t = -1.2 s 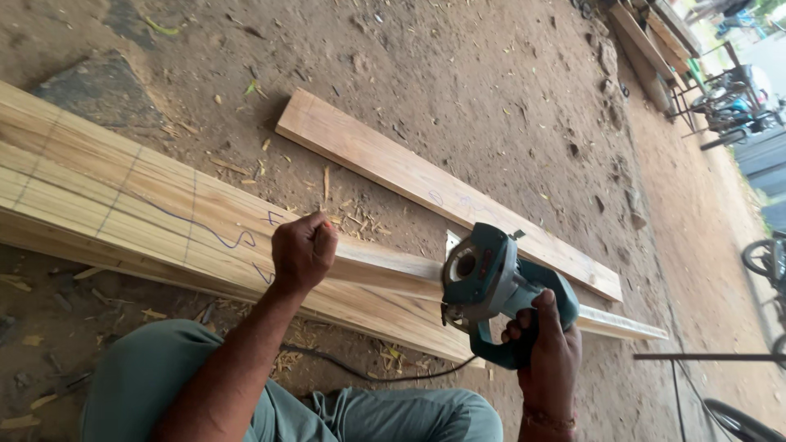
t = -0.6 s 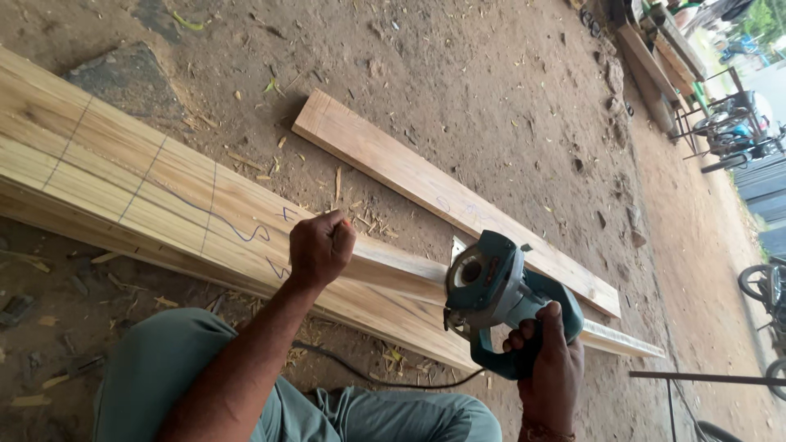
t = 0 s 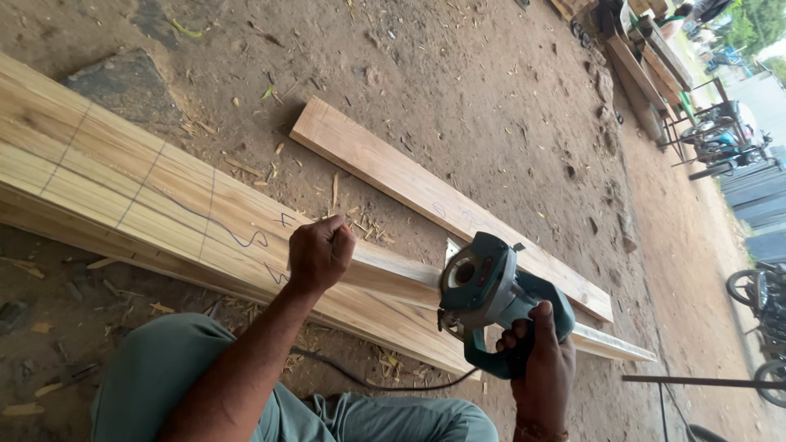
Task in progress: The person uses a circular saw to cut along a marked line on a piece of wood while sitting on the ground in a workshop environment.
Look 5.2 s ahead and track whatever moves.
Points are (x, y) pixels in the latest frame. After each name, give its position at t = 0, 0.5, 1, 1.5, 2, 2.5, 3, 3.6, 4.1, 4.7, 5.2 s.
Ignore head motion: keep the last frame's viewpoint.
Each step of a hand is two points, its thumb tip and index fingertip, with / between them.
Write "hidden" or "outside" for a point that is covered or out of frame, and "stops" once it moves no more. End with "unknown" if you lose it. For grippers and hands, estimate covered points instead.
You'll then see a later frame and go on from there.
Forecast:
teal circular saw: (496, 304) (497, 307) (493, 304) (487, 302) (482, 300) (485, 307) (482, 302) (470, 296) (473, 305) (463, 294) (459, 294)
right hand: (552, 306)/(535, 315) (552, 306)/(532, 315) (551, 309)/(531, 314) (544, 307)/(524, 315) (541, 304)/(521, 312) (544, 307)/(524, 314) (545, 304)/(523, 312) (532, 301)/(513, 310) (534, 304)/(513, 311) (525, 298)/(504, 307) (523, 297)/(502, 305)

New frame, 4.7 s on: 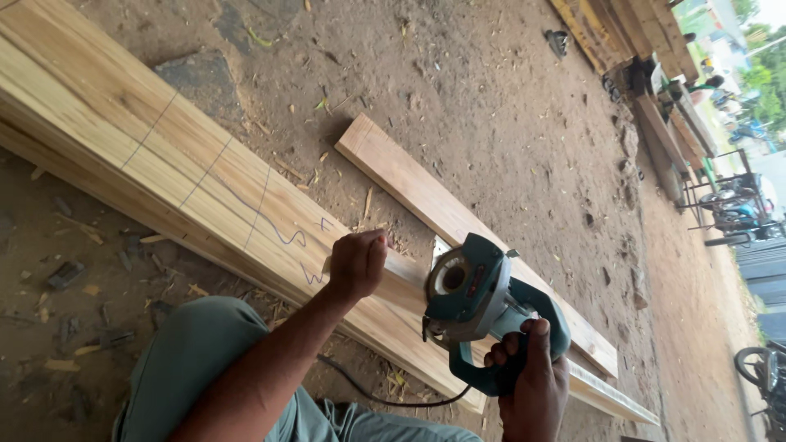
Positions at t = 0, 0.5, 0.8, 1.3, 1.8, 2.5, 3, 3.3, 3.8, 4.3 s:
teal circular saw: (486, 312) (483, 311) (479, 309) (481, 314) (480, 309) (473, 303) (474, 307) (469, 300) (471, 303) (464, 297)
left hand: (380, 234)/(387, 247) (381, 234)/(386, 246) (381, 233)/(384, 248) (380, 233)/(380, 253) (365, 231)/(367, 243) (366, 241)/(365, 245) (367, 242)/(366, 248) (367, 237)/(366, 249) (369, 239)/(367, 243) (368, 238)/(367, 253)
right hand: (549, 323)/(526, 329) (546, 322)/(524, 328) (545, 319)/(522, 325) (546, 320)/(520, 325) (551, 321)/(526, 325) (540, 314)/(517, 325) (543, 316)/(518, 323) (539, 312)/(514, 322) (539, 310)/(513, 315) (534, 310)/(509, 318)

